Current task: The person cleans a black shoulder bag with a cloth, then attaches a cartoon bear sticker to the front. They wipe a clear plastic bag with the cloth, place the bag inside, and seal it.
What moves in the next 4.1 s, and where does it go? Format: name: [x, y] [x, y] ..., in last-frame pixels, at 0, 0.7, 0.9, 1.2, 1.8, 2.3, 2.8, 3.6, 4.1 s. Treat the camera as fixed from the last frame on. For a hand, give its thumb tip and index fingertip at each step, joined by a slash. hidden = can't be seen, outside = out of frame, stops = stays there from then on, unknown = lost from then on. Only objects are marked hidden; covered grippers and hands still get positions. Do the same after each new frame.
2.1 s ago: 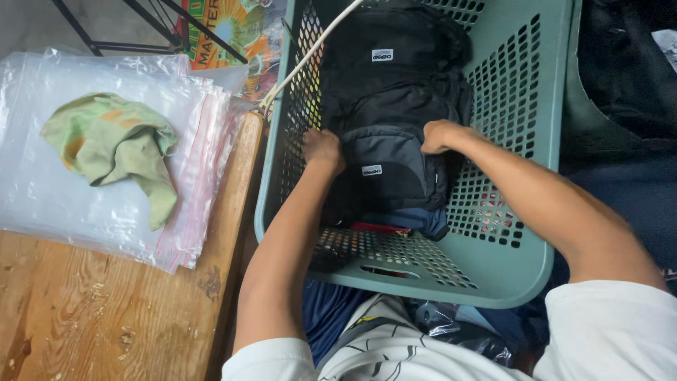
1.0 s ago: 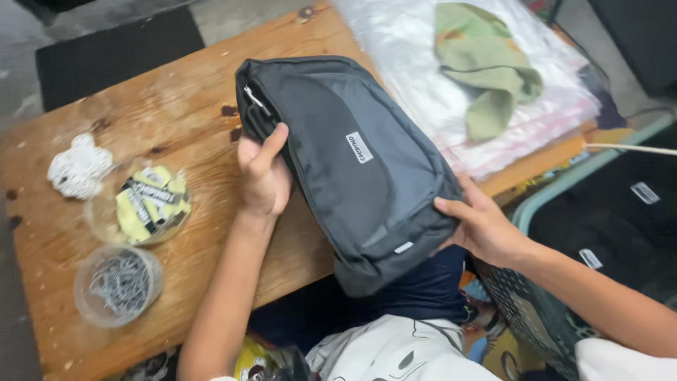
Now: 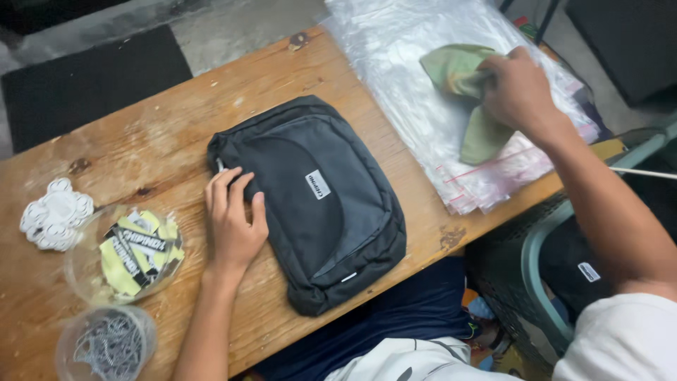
black and grey shoulder bag: [312, 201] [330, 203] [327, 204] [318, 190] [322, 200] [317, 198] [323, 205] [328, 206] [323, 205]
green cloth: [471, 93] [263, 163] [278, 166] [336, 229] [270, 152] [329, 225] [280, 139] [293, 132] [410, 160]
left hand: [257, 191]/[252, 175] [258, 206]/[241, 186] [254, 209]/[244, 189] [254, 201]/[244, 173] [273, 208]/[246, 173] [276, 210]/[252, 172] [277, 211]/[258, 178] [291, 158]/[284, 148] [293, 158]/[286, 144]
right hand: [492, 84]/[479, 68] [239, 152]/[225, 134] [250, 178]/[233, 159] [310, 266]/[279, 267] [284, 155]/[260, 143] [351, 223]/[321, 212] [304, 146]/[285, 131] [285, 124]/[275, 118] [387, 149]/[386, 151]

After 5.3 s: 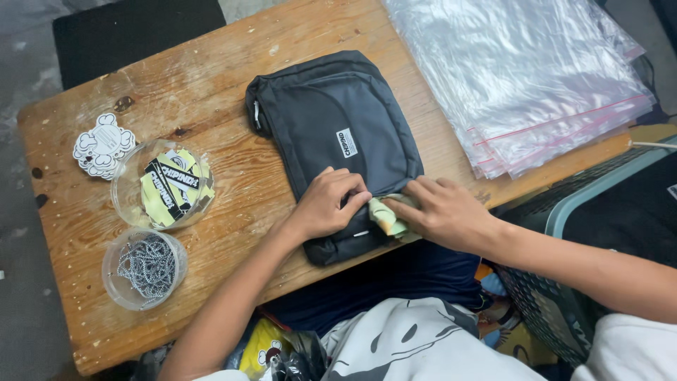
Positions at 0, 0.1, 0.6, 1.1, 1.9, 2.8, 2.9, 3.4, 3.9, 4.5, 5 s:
black and grey shoulder bag: [338, 153] [337, 153] [343, 156] [338, 142] [342, 149] [349, 150] [350, 151] [354, 150] [351, 148] [338, 152] [338, 156]
green cloth: [391, 215] [402, 208] [388, 130] [390, 162] [373, 181] [330, 199] [338, 161] [388, 97] [483, 215] [414, 188] [416, 179]
left hand: [371, 194]/[360, 200] [371, 193]/[359, 200] [375, 197]/[362, 203] [369, 166]/[354, 151] [274, 207]/[281, 170] [285, 220]/[305, 164] [286, 205]/[304, 164] [332, 155]/[342, 130] [333, 154]/[342, 132] [311, 125]/[313, 95] [371, 155]/[377, 132]
right hand: [401, 215]/[391, 203] [413, 207]/[401, 190] [408, 152]/[404, 130] [390, 175]/[390, 154] [386, 192]/[377, 177] [343, 204]/[326, 194] [352, 168]/[338, 155] [419, 124]/[393, 86] [441, 192]/[440, 199] [417, 180]/[388, 165] [423, 177]/[408, 154]

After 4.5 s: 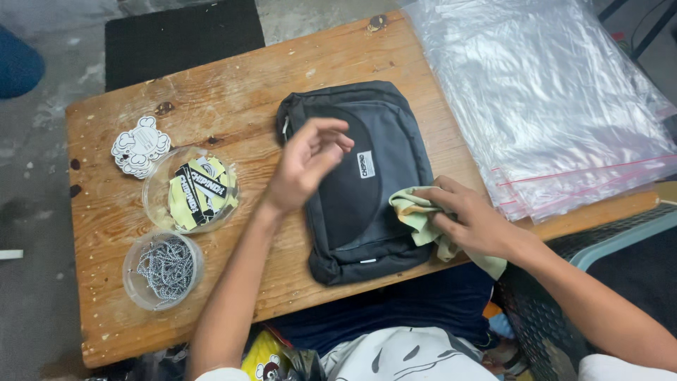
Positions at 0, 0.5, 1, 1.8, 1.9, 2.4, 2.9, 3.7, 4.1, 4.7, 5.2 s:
black and grey shoulder bag: [362, 180] [360, 182] [364, 181] [363, 184] [358, 183] [357, 186] [357, 188] [365, 140] [362, 156] [366, 183] [365, 177]
green cloth: [432, 222] [434, 213] [477, 196] [404, 138] [419, 191] [419, 176] [502, 303] [473, 140] [437, 107] [346, 121] [383, 279]
left hand: [340, 152]/[344, 123] [392, 184]/[400, 163] [430, 162]/[410, 175] [394, 157]/[387, 180] [393, 155]/[385, 177] [401, 159]/[387, 180] [424, 171]/[414, 170] [283, 229]/[303, 163] [314, 144]/[311, 144] [310, 161]/[305, 163] [312, 160]/[302, 166]
right hand: [435, 214]/[408, 196] [441, 212]/[428, 187] [488, 183]/[478, 160] [392, 103]/[396, 94] [400, 169]/[397, 154] [406, 148]/[397, 129] [470, 273]/[483, 283] [465, 112]/[448, 94] [423, 78]/[429, 85] [321, 106]/[310, 94] [376, 287]/[349, 281]

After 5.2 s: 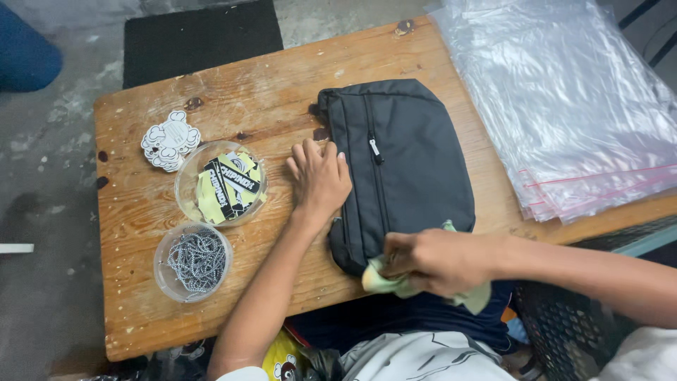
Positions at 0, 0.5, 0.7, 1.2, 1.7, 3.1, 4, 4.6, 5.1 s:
black and grey shoulder bag: [397, 175] [397, 185] [396, 185] [393, 178] [395, 178] [410, 187] [409, 182] [410, 183] [413, 173]
green cloth: [418, 275] [376, 108] [403, 105] [438, 238] [410, 138] [412, 108] [427, 255] [367, 121] [403, 252]
left hand: [343, 157]/[332, 163] [370, 176]/[368, 142] [371, 176]/[368, 141] [372, 176]/[368, 141] [379, 176]/[367, 139] [379, 184]/[370, 149] [357, 184]/[369, 149] [358, 184]/[363, 146] [350, 174]/[350, 138]
right hand: [411, 282]/[383, 276] [363, 117]/[355, 105] [406, 114]/[394, 93] [445, 261]/[426, 238] [419, 161]/[413, 123] [418, 119]/[405, 94] [430, 271]/[410, 257] [359, 136]/[347, 121] [400, 272]/[383, 260]

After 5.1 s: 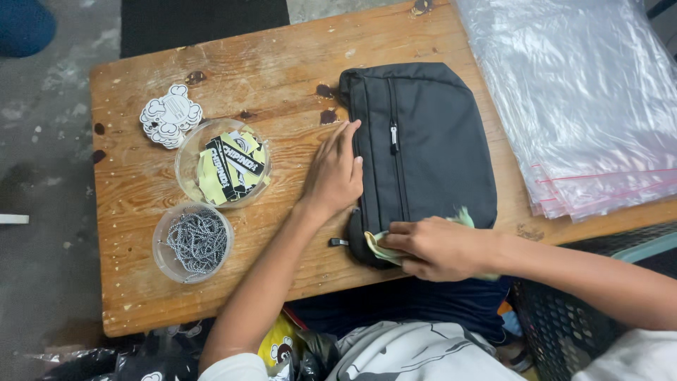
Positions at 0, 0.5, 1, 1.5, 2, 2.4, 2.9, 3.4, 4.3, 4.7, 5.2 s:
black and grey shoulder bag: [420, 162] [425, 170] [416, 141] [386, 172] [398, 166] stops
green cloth: [407, 243] [400, 199] [431, 122] [505, 177] [563, 104] stops
cartoon bear tag: [172, 113] [172, 113] [172, 113] [172, 113] [172, 113] [172, 113] [172, 113] [172, 113] [172, 113] [178, 110] [241, 119]
left hand: [357, 160]/[358, 122] [326, 137]/[333, 122] [319, 134]/[330, 113] [410, 198]/[419, 165] [372, 187]/[376, 166] [159, 191]/[170, 183] [123, 207]/[135, 196] [127, 195]/[147, 184] [149, 132]/[158, 134] [144, 132]/[153, 133] [221, 108]/[230, 101]
right hand: [403, 263]/[386, 250] [352, 185]/[380, 158] [409, 140]/[424, 115] [502, 147]/[509, 134] [540, 73]/[579, 31] [281, 195]/[275, 182] [187, 219]/[176, 203] [168, 206]/[175, 202] [182, 77]/[183, 84] [181, 109]/[191, 82] [279, 137]/[274, 136]

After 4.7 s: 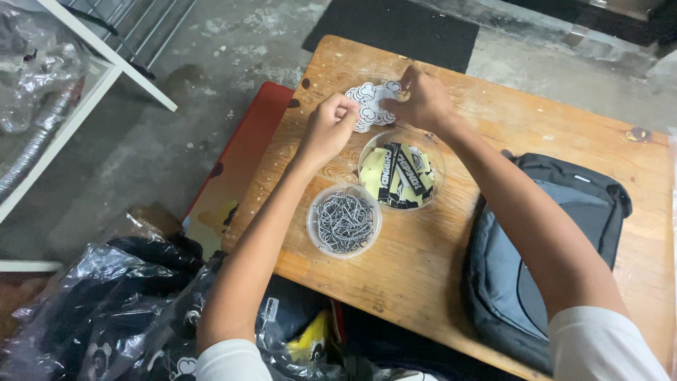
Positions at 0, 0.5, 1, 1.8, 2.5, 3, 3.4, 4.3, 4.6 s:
cartoon bear tag: [376, 103] [487, 155] [613, 285] [588, 300] [580, 294] [582, 301] [577, 299] [575, 317] [585, 319]
metal ball chain: hidden hidden outside [607, 294] [602, 293] [606, 300] [598, 297] [607, 333] [621, 333]
left hand: [356, 109]/[358, 112] [498, 142]/[485, 135] [619, 282]/[614, 271] [596, 296]/[609, 278] [589, 294]/[587, 273] [596, 303]/[598, 286] [589, 295]/[601, 285] [578, 308]/[614, 294] [604, 336]/[613, 329]
right hand: [381, 104]/[401, 87] [498, 184]/[500, 182] outside [610, 292]/[600, 291] [606, 294]/[594, 291] [618, 303]/[615, 287] [608, 301]/[603, 294] [629, 345]/[627, 340] [631, 342]/[631, 337]

